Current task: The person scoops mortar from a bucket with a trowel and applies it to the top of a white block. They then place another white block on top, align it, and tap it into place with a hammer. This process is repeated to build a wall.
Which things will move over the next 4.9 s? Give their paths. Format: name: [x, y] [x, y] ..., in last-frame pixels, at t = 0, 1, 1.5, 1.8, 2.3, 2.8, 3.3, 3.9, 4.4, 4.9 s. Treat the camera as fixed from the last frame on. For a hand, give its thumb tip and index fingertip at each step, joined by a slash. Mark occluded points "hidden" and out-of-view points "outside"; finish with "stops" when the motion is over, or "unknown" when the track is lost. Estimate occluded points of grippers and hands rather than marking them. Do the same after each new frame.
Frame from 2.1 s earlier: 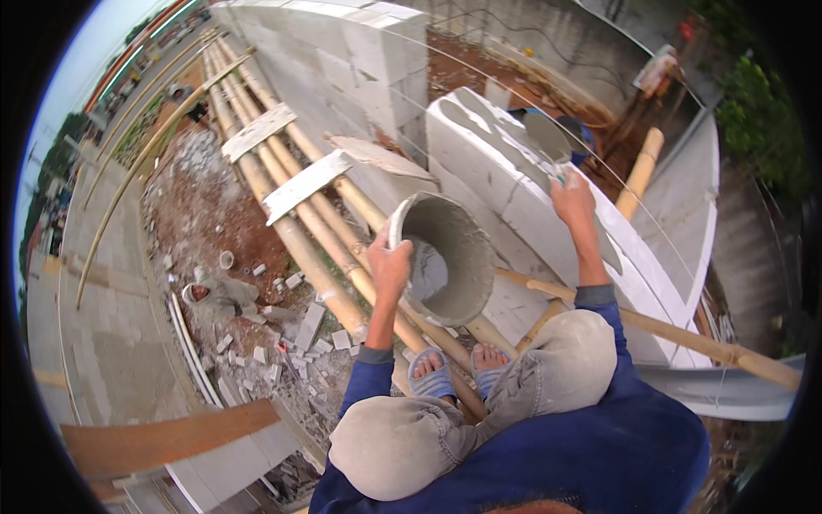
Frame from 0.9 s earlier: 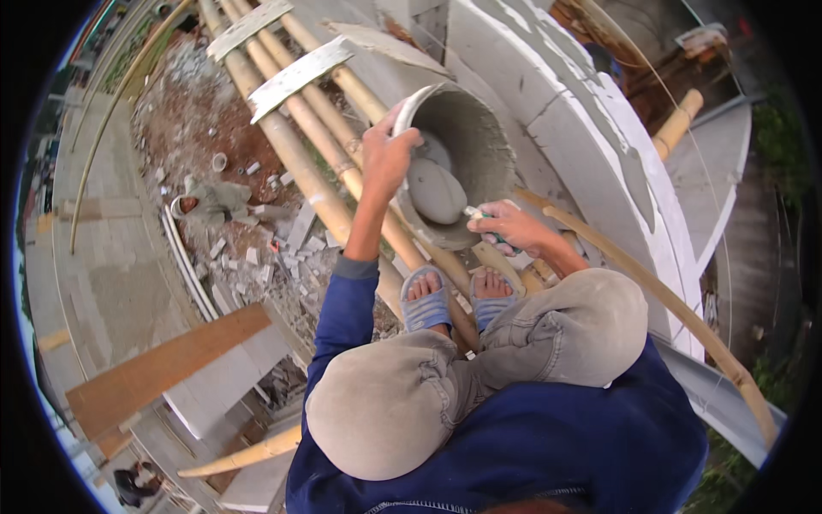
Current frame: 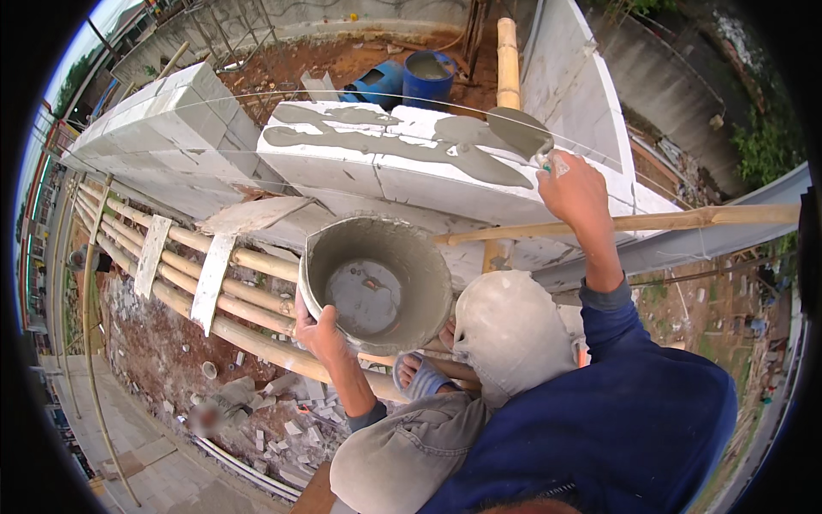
mortar-coated bucket: [375, 283] [357, 319] [353, 316] [356, 318] [349, 317] [360, 318] [359, 311] [367, 284] [364, 304] [359, 312]
green-handled trowel: [532, 144] [478, 105] [441, 115] [436, 107] [374, 232] [373, 332] [374, 339] [428, 238] [564, 177] [548, 176]
left hand: [331, 309]/[306, 276] [337, 313]/[310, 291] [331, 310]/[305, 289] [332, 310]/[305, 290] [310, 333]/[288, 309] [320, 334]/[303, 300] [323, 333]/[301, 306] [326, 315]/[297, 282] [324, 335]/[298, 304] [323, 340]/[297, 308]
right hand: [537, 174]/[548, 161] [496, 137]/[504, 117] [459, 149]/[468, 125] [454, 144]/[461, 124] [425, 249]/[415, 232] [414, 331]/[401, 320] [398, 343]/[407, 341] [464, 257]/[464, 268] [555, 223]/[567, 214] [547, 225]/[557, 210]

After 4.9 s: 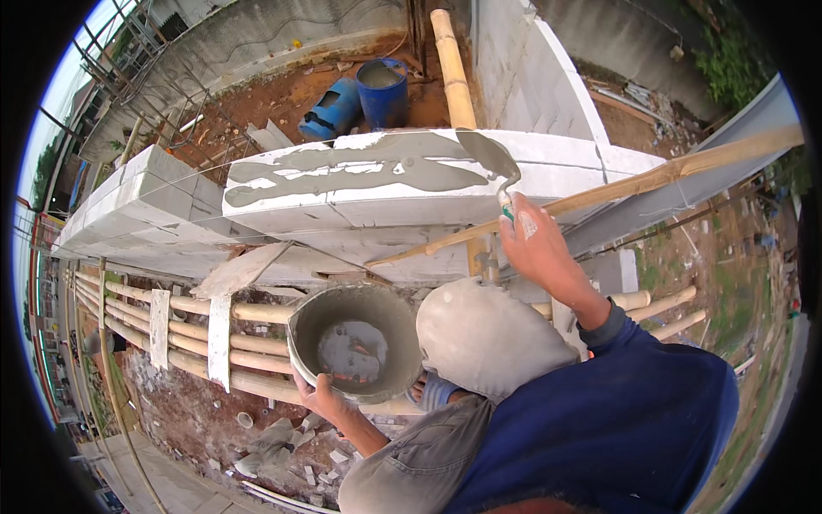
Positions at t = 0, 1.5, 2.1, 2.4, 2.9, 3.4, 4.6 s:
mortar-coated bucket: [355, 343] [356, 345] [365, 342] [353, 340] [325, 326] [330, 360] [297, 359]
green-handled trowel: [498, 170] [367, 313] [407, 329] [401, 337] [315, 210] [296, 142] [397, 140]
left hand: [327, 377]/[297, 352] [330, 368]/[303, 346] [343, 355]/[313, 334] [331, 365]/[306, 351] [304, 369]/[275, 352] [316, 403]/[286, 388] [282, 394]/[264, 382]
right hand: [509, 220]/[517, 201] [390, 325]/[380, 315] [421, 335]/[414, 326] [412, 346]/[421, 345] [337, 226]/[336, 234] [314, 164]/[328, 167] [419, 195]/[418, 176]

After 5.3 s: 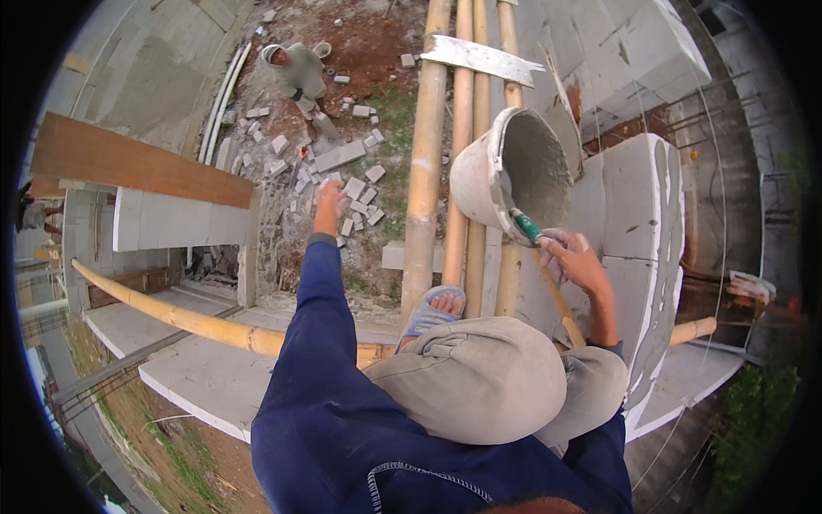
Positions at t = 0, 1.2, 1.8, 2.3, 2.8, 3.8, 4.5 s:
white concrete block: [339, 155] [339, 155] [339, 155] [339, 155] [339, 155] [341, 220] [224, 308]
left hand: [337, 181]/[334, 177] [355, 223]/[353, 222] [356, 222]/[352, 218] [380, 240]/[377, 235] [395, 239]/[383, 231] [362, 221]/[333, 208] unknown
right hand: [544, 239]/[542, 238] [565, 203]/[566, 204] [594, 203]/[592, 196] [644, 232]/[641, 222] [640, 224]/[639, 214] [634, 238]/[640, 224] [517, 247]/[536, 185]

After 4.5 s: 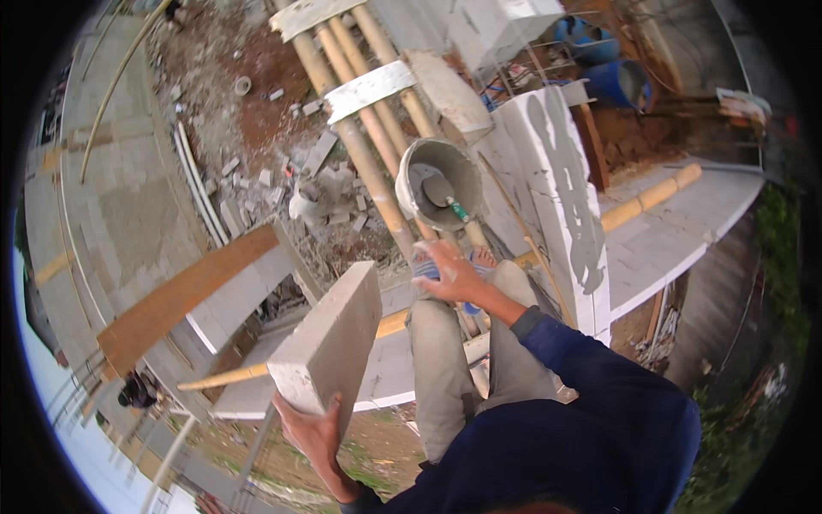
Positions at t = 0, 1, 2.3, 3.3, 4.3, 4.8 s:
white concrete block: [331, 344] [785, 288] [583, 149] [585, 151] [576, 154] [571, 147]
left hand: [337, 398]/[280, 385] [276, 328]/[263, 302] [366, 446]/[361, 443] [370, 441]/[371, 439] [369, 438]/[377, 440] [374, 435]/[375, 434]
right hand: [420, 283]/[419, 245] [687, 370]/[739, 315] [582, 217]/[607, 204] [576, 215]/[602, 201] [572, 210]/[600, 194] [573, 206]/[601, 192]

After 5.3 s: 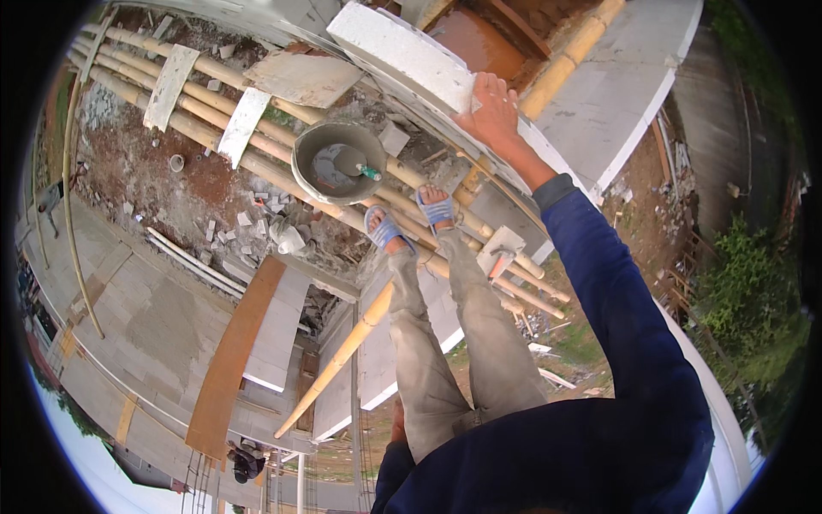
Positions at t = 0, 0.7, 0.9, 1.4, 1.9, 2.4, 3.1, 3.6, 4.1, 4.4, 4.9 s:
white concrete block: [405, 59] [450, 103] [450, 103] [450, 103] [450, 103] [450, 103] [450, 103] [473, 96] stops
left hand: [410, 397]/[412, 394] [352, 238]/[342, 232] [417, 96]/[398, 99] [506, 252]/[505, 241] [426, 238]/[422, 213] [441, 234]/[443, 207] [505, 169]/[553, 161] [521, 150]/[546, 140] [517, 150]/[543, 140] [517, 155]/[551, 139] [514, 153]/[553, 138]
right hand: [454, 116]/[475, 82] [543, 234]/[551, 228] [541, 225]/[552, 215] [466, 301]/[478, 284] [473, 266]/[475, 238] [490, 218]/[496, 222] [591, 297]/[589, 283] [613, 264]/[620, 257] [610, 256]/[616, 249] [617, 263]/[620, 252] [617, 265]/[618, 252]

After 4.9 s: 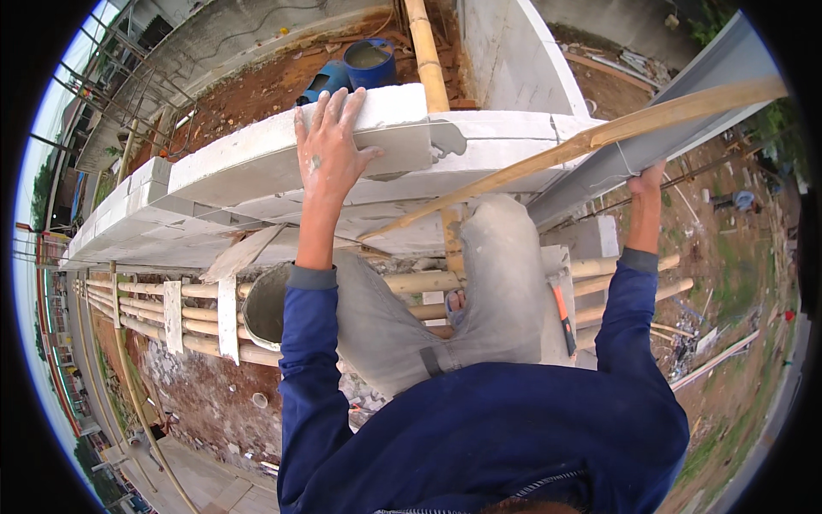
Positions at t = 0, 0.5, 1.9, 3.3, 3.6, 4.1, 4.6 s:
white concrete block: [306, 152] [308, 150] [300, 154] [312, 145] [305, 146] [293, 146] [275, 158]
orange-handled hammer: [561, 308] [561, 308] [561, 308] [397, 119] [394, 115] [204, 113] [198, 133]
left hand: [376, 151]/[360, 92] [369, 155]/[354, 94] [373, 153]/[359, 93] [256, 172]/[241, 122] [259, 166]/[242, 123] [278, 163]/[253, 128] [268, 174]/[242, 131]
right hand: [655, 138]/[641, 129] [654, 147]/[641, 133] [640, 177]/[630, 172] [388, 114]/[404, 117] [424, 151]/[408, 136] [177, 128]/[192, 122] [187, 149]/[204, 146]

